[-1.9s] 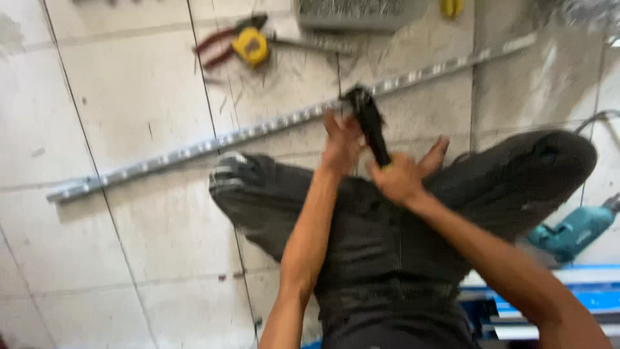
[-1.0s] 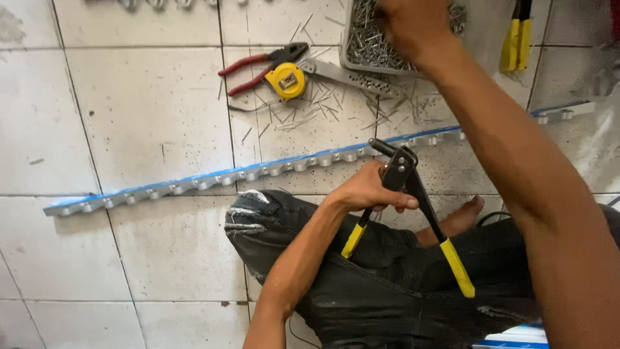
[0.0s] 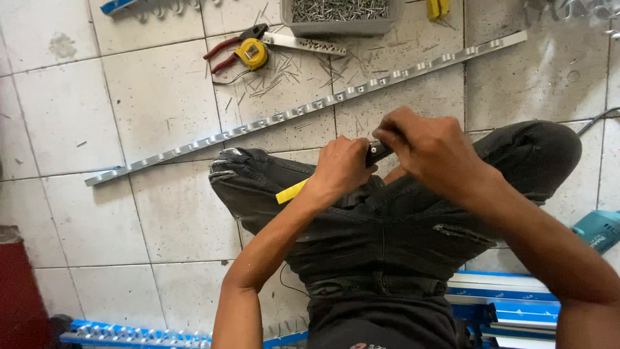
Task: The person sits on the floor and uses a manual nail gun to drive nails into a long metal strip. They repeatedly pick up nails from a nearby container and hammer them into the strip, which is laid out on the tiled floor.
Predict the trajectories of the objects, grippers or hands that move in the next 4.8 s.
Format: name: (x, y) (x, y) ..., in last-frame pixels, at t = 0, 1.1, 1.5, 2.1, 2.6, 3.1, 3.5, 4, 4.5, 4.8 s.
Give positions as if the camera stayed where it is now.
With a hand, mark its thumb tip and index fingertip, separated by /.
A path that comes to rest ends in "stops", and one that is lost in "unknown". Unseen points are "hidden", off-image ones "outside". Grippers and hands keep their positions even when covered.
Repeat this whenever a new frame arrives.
black hand riveter with yellow handles: (368, 157) (338, 115) (340, 112) (327, 107) (346, 120) (342, 119) (342, 120) (342, 124) (342, 128) (347, 121)
long metal strip with hooks: (315, 106) (275, 114) (260, 118) (267, 118) stops
left hand: (373, 167)/(361, 156) (311, 111)/(311, 99) (297, 105)/(308, 97) (308, 105)/(304, 103) (313, 88)/(344, 106) (313, 90)/(340, 105) (313, 93)/(340, 103) (312, 95)/(339, 105) (301, 98)/(340, 104) (298, 99)/(345, 96)
right hand: (381, 133)/(388, 132) (336, 130)/(339, 114) (336, 125)/(346, 116) (326, 124)/(332, 79) (351, 151)/(368, 149) (341, 151)/(356, 146) (347, 152)/(365, 159) (344, 156)/(362, 152) (349, 161)/(360, 153) (350, 145)/(357, 153)

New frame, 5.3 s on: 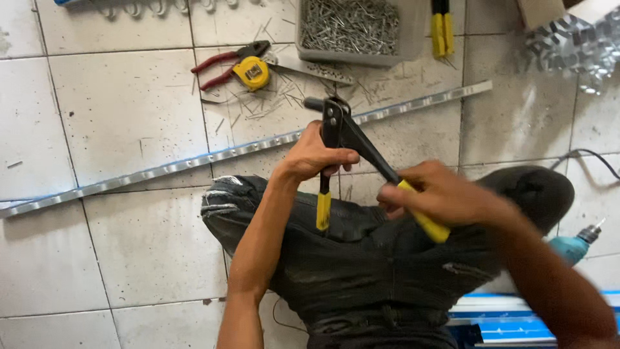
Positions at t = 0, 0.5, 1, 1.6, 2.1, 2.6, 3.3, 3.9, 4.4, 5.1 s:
black hand riveter with yellow handles: (344, 141) (353, 151) (362, 150) (362, 199) (372, 203) (433, 176) (381, 149) (368, 140) (352, 153) (359, 161)
long metal strip with hooks: (257, 146) (257, 146) (257, 146) (257, 146) (257, 146) (257, 146) (265, 147) (251, 148) (244, 151) (244, 151)
left hand: (360, 160)/(352, 157) (367, 170)/(354, 174) (381, 168)/(363, 163) (369, 207)/(356, 199) (395, 210)/(375, 197) (344, 143)/(338, 119) (343, 131)/(346, 121) (332, 126)/(335, 117) (336, 126)/(361, 138) (331, 132)/(356, 140)
right hand: (377, 189)/(389, 215) (311, 18)/(321, 10) (368, 99)/(367, 91) (421, 210)/(415, 205) (410, 228)/(417, 182) (405, 209)/(406, 176) (382, 166)/(388, 152) (371, 161)/(378, 145) (349, 170)/(360, 125) (352, 195)/(382, 155)

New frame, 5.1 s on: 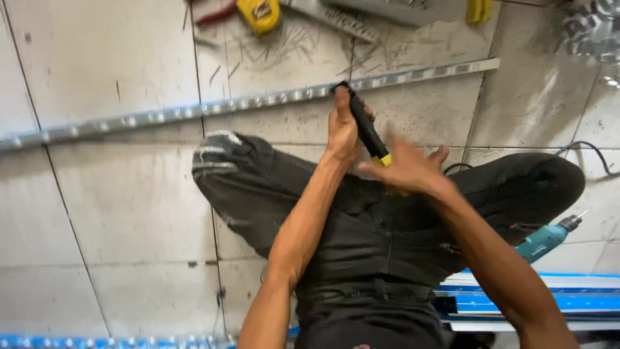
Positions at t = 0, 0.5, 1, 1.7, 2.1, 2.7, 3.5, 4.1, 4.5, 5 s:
black hand riveter with yellow handles: (366, 128) (371, 128) (359, 123) (365, 122) (386, 148) (377, 118) (384, 132) (396, 174) (412, 183) (416, 138)
small silver rivet: hidden hidden hidden hidden hidden outside outside (463, 192) hidden hidden
left hand: (340, 93)/(364, 105) (343, 88)/(365, 104) (337, 90)/(363, 103) (313, 86)/(365, 93) (403, 120)/(407, 121) (389, 138)/(366, 139) (402, 153)/(367, 145) (391, 191)/(381, 172) (446, 203)/(404, 188) (351, 102)/(353, 81)
right hand: (357, 164)/(390, 124) (373, 169)/(389, 175) (358, 154)/(367, 150) (358, 151)/(371, 153) (373, 178)/(386, 193) outside outside (472, 181)/(467, 179) (447, 196)/(448, 174) (396, 148)/(409, 127)

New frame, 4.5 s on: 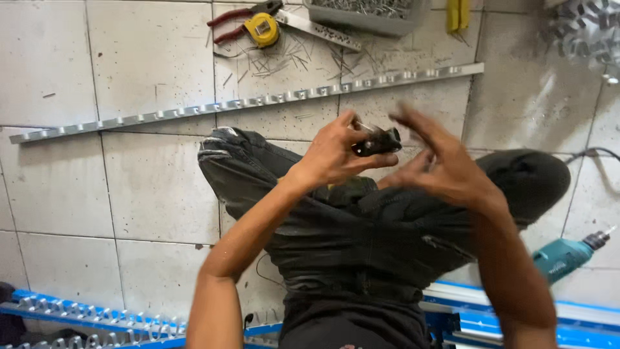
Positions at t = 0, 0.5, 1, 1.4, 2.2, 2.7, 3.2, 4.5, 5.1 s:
black hand riveter with yellow handles: (368, 146) (391, 122) (375, 112) (355, 111) (357, 121) (357, 122) (358, 125) (369, 118) (347, 96)
long metal strip with hooks: (254, 102) (254, 102) (251, 103) (236, 104) (225, 102) stops
left hand: (394, 161)/(365, 154) (346, 102)/(344, 80) (347, 96)/(345, 86) (327, 91)/(330, 86) (334, 83)/(357, 103) (331, 86)/(356, 108) (332, 89)/(361, 110) (310, 80)/(357, 93) (358, 111)/(350, 111)
right hand: (402, 160)/(400, 138) (372, 131)/(386, 114) (365, 115)/(376, 108) (339, 123)/(355, 98) (357, 153)/(364, 158) (358, 156)/(367, 157) (350, 159)/(378, 135) (361, 147)/(369, 154) (379, 58)/(383, 86)

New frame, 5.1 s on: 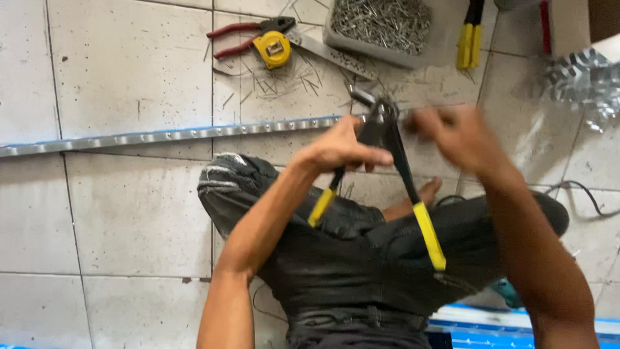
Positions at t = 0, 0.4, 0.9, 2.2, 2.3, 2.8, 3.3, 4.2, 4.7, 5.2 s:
black hand riveter with yellow handles: (381, 143) (370, 145) (385, 165) (414, 159) (395, 154) (368, 145) (365, 146) (365, 156) stops
long metal strip with hooks: (228, 131) (228, 131) (228, 131) (223, 129) (214, 128) stops
left hand: (396, 163)/(381, 158) (384, 163)/(370, 167) (385, 185)/(371, 174) (343, 124)/(348, 112) (335, 123)/(337, 107) (337, 123)/(337, 115) (358, 119)/(370, 145) (343, 120)/(365, 136) stops
right hand: (416, 106)/(412, 131) (347, 26)/(353, 31) (419, 117)/(423, 113) (402, 172)/(409, 152) (385, 165)/(392, 145) (362, 153)/(371, 142) (360, 162)/(375, 115) (361, 190)/(369, 185) (364, 196)/(388, 163) (371, 198)/(386, 197)

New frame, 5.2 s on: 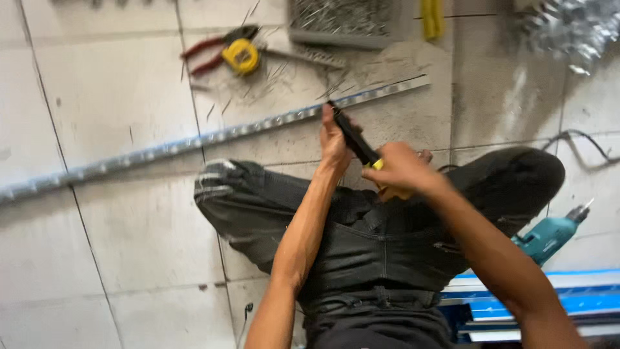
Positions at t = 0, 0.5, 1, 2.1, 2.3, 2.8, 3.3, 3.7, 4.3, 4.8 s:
black hand riveter with yellow handles: (356, 140) (358, 138) (380, 146) (361, 160) (365, 174) (377, 183) (423, 133) (380, 122) (348, 119) (355, 131)
small silver rivet: hidden hidden hidden (395, 105) (412, 162) (394, 118) (381, 86) (337, 103) hidden hidden
left hand: (323, 102)/(347, 118) (304, 106)/(356, 106) (398, 149)/(387, 149) (372, 178)/(355, 168) (369, 189)/(356, 177) (398, 197)/(377, 187) (349, 117)/(340, 90) (337, 106)/(339, 97) (336, 118)/(325, 111) (334, 100)/(355, 120)
right hand: (365, 177)/(381, 173) (363, 168)/(370, 166) (373, 191)/(371, 186) (399, 107)/(409, 93) (416, 159)/(421, 153) (409, 182)/(412, 170) (406, 149)/(412, 127) (374, 136)/(385, 123) (343, 141)/(354, 92) (357, 165)/(362, 158)

